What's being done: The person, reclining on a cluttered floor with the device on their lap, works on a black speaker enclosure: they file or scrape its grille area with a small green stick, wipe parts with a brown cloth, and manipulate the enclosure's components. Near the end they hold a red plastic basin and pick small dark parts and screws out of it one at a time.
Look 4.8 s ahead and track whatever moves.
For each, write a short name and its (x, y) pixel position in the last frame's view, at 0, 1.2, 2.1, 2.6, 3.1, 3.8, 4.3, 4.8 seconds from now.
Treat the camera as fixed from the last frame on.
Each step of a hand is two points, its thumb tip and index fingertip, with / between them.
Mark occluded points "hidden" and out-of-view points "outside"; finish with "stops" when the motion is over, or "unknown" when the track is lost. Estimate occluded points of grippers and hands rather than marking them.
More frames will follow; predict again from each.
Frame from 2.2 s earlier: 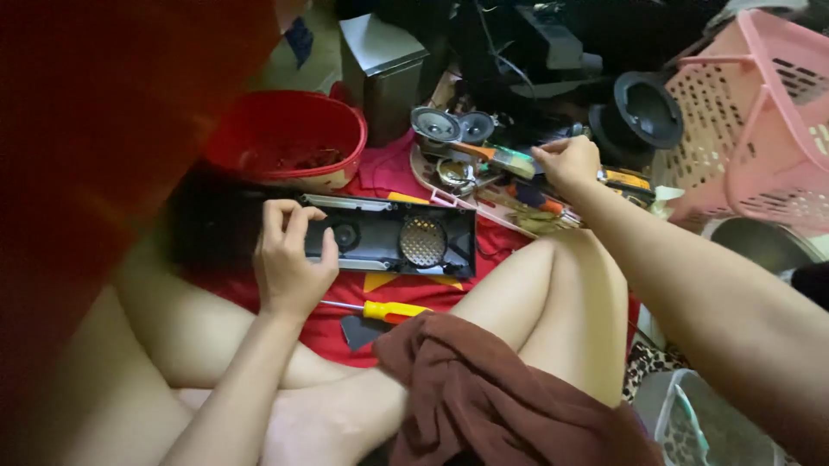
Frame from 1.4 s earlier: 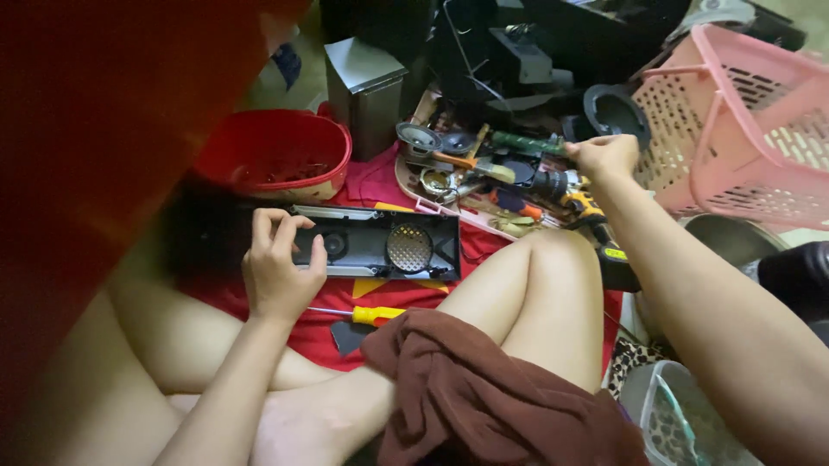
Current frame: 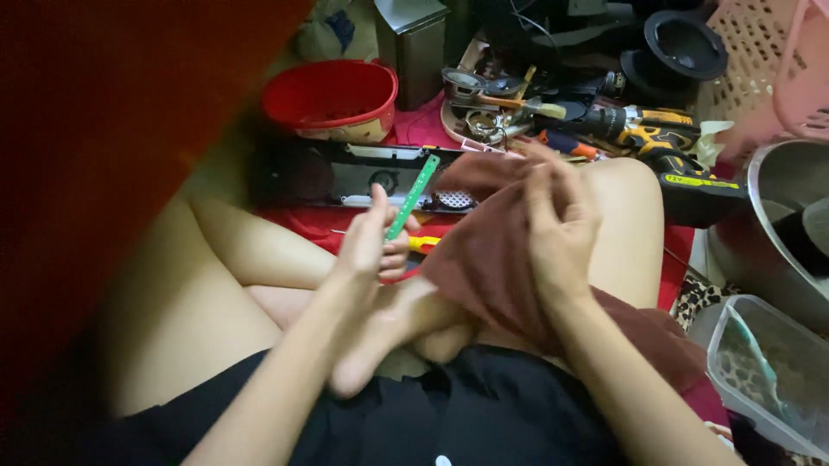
narrow green circuit board strip: (411, 201) hidden hidden (422, 239) (425, 243) (389, 201) (424, 241) (467, 191)
brown cloth: (512, 259) (535, 296) (548, 294) (535, 294) (537, 295) (514, 268) (504, 293) (500, 274)
left hand: (372, 183)/(415, 226) (444, 259)/(453, 262) (425, 266)/(413, 285) (417, 219)/(410, 231) (429, 238)/(395, 277) (340, 170)/(321, 229) (481, 199)/(440, 203) (379, 156)/(393, 191)
right hand: (538, 167)/(527, 149) (467, 186)/(491, 230) (418, 231)/(449, 248) (456, 188)/(475, 233) (460, 191)/(482, 241) (539, 162)/(501, 193) (446, 251)/(443, 229) (472, 197)/(478, 191)

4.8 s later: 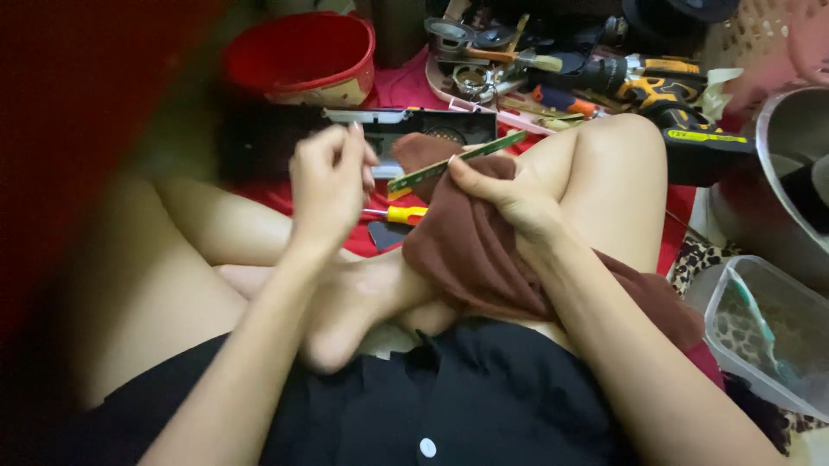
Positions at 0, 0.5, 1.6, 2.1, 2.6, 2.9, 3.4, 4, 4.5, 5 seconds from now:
narrow green circuit board strip: (457, 162) (456, 160) (376, 212) (375, 211) (375, 200) (344, 140) (450, 162) hidden hidden hidden
brown cloth: (492, 249) (487, 247) (503, 249) (489, 237) (484, 242) (489, 230) (490, 241) (499, 258) stops
left hand: (355, 127)/(374, 165) (376, 166)/(411, 218) (346, 181)/(343, 219) (386, 245)/(358, 226) (366, 219)/(353, 209) (334, 166)/(351, 179) (430, 186)/(442, 218) (462, 208)/(459, 232) (467, 203)/(467, 231) (466, 206)/(467, 233)
right hand: (459, 167)/(468, 160) (447, 163)/(457, 171) (476, 137)/(488, 159) (476, 121)/(476, 136) (476, 122)/(457, 149) (499, 120)/(429, 147) (472, 143)/(470, 162) (512, 114)/(499, 170) (522, 113)/(511, 172) (519, 115)/(526, 179)

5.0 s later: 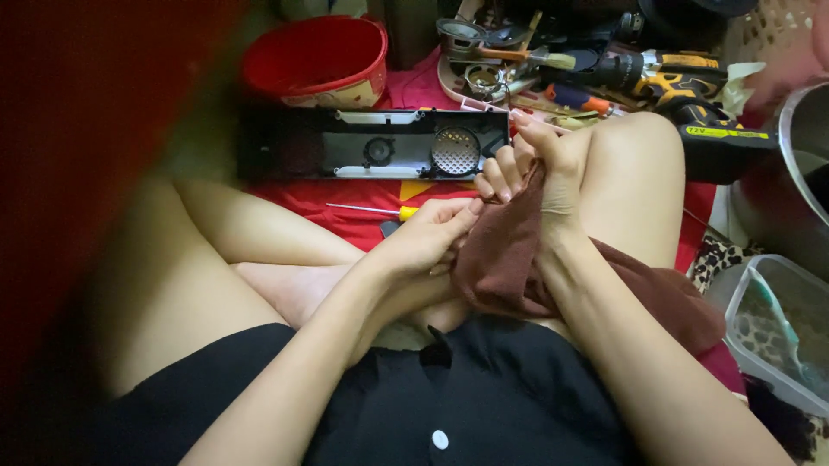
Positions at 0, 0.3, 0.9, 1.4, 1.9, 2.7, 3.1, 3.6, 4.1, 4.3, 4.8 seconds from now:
narrow green circuit board strip: hidden (513, 169) (513, 172) (496, 170) (479, 168) (462, 166) (462, 168) (396, 135) (432, 206) (440, 206) (405, 217)
brown cloth: (516, 252) (514, 247) (512, 250) (512, 251) (508, 253) (505, 255) (502, 256) (509, 242) (521, 265) (519, 268) (535, 276)
left hand: (480, 202)/(482, 229) (475, 196)/(479, 221) (475, 197)/(472, 229) (471, 199)/(468, 231) (453, 193)/(453, 221) (433, 186)/(433, 220) (434, 186)/(430, 220) (376, 156)/(382, 191) (404, 213)/(397, 244) (415, 214)/(409, 245) (437, 250)/(394, 246)
right hand: (534, 109)/(541, 174) (543, 107)/(530, 160) (548, 106)/(536, 168) (521, 117)/(524, 161) (458, 150)/(454, 127) (418, 195)/(430, 156) (439, 172)/(448, 168) (491, 126)/(478, 130) (423, 161)/(430, 170) (442, 145)/(451, 171) (405, 240)/(408, 179)

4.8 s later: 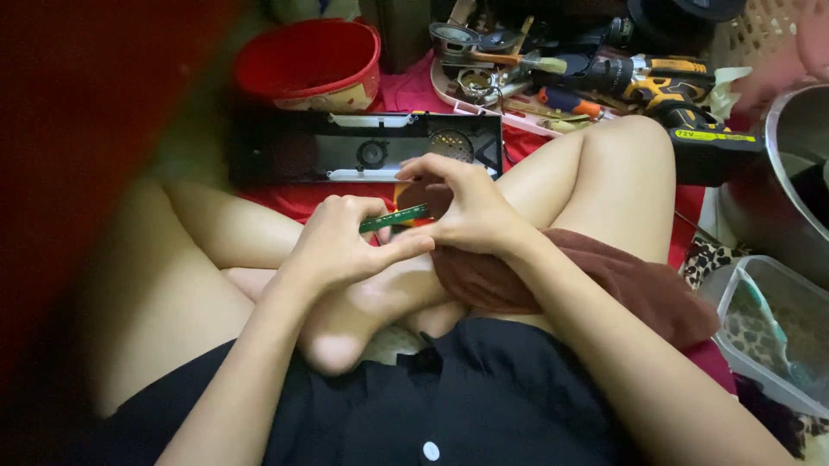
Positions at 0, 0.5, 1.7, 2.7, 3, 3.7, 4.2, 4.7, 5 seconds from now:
narrow green circuit board strip: (392, 217) (396, 217) (376, 222) (401, 216) (397, 209) (369, 163) (417, 143) stops
brown cloth: (525, 274) (525, 274) (525, 274) (525, 274) (525, 274) (492, 257) stops
left hand: (426, 250)/(382, 246) (428, 237)/(378, 239) (413, 219)/(376, 242) (391, 203)/(370, 243) (384, 201)/(369, 237) (356, 170)/(374, 196) (398, 180)/(409, 204) (394, 175)/(406, 207) (391, 176)/(405, 206)
right hand: (394, 241)/(396, 179) (400, 234)/(416, 211) (400, 237)/(410, 213) (398, 236)/(398, 206) (390, 225)/(395, 193) (458, 144)/(435, 143) (418, 168)/(430, 145) (416, 158)/(438, 157) (414, 162)/(434, 160)

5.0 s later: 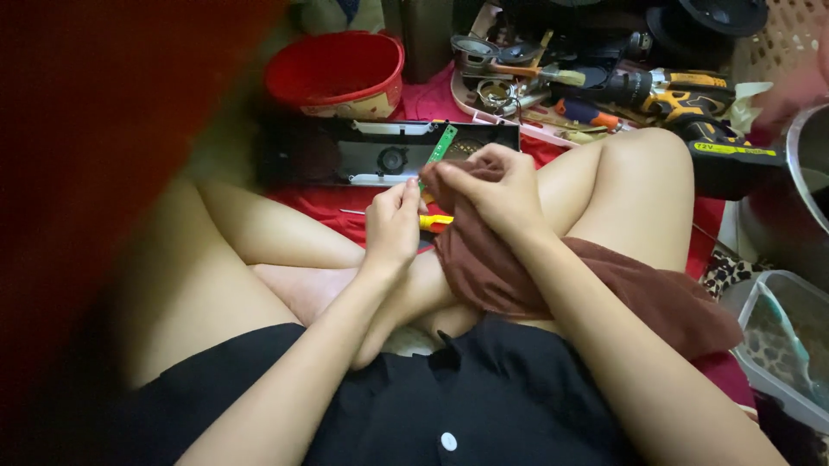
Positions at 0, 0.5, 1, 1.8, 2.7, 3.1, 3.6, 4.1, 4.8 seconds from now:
narrow green circuit board strip: (435, 155) (429, 156) (427, 157) (436, 166) (438, 165) (437, 170) (435, 172) (446, 179) (427, 160)
brown cloth: (508, 263) (503, 261) (502, 264) (500, 255) (510, 240) (509, 249) (500, 257) (506, 247) (503, 254)
right hand: (436, 170)/(455, 168) (424, 183)/(444, 177) (433, 175)/(453, 171) (467, 144)/(485, 147) (486, 124)/(503, 128) (471, 140)/(488, 140) (443, 155)/(461, 153) (483, 133)/(500, 137) (480, 157)/(497, 158)

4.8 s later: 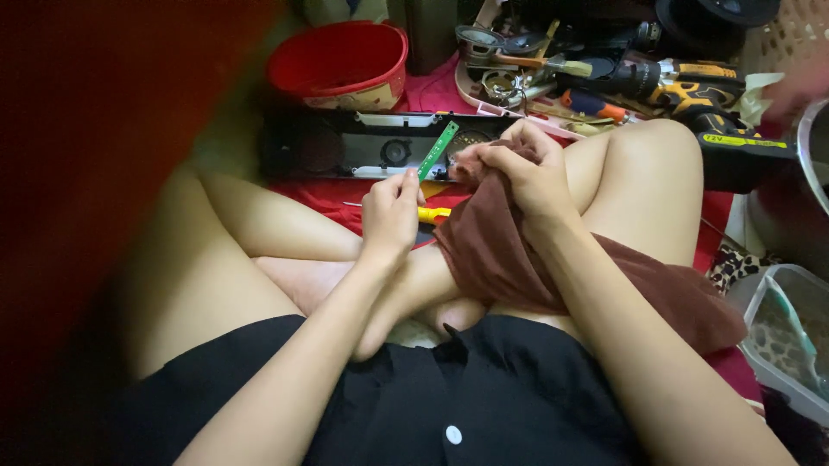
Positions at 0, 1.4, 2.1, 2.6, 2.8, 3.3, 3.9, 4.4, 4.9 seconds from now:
narrow green circuit board strip: (435, 154) (434, 156) (449, 169) (456, 173) (438, 163) (405, 149) (395, 152) (391, 157) (383, 156)
brown cloth: (512, 250) (515, 267) (512, 270) (513, 271) (508, 267) (503, 260) (527, 258) (493, 259) (487, 255)
left hand: (412, 173)/(421, 206) (455, 184)/(435, 189) (453, 189)/(451, 192) (447, 190)/(444, 203) (442, 180)/(438, 201) (422, 163)/(421, 188) (391, 166)/(408, 189) (378, 172)/(399, 192) (370, 171)/(394, 189)
right hand: (490, 151)/(508, 152) (452, 164)/(423, 165) (431, 233)/(424, 165) (428, 231)/(425, 171) (431, 210)/(422, 209) (455, 178)/(454, 174) (500, 125)/(504, 155) (460, 206)/(430, 176) (436, 194)/(441, 184)

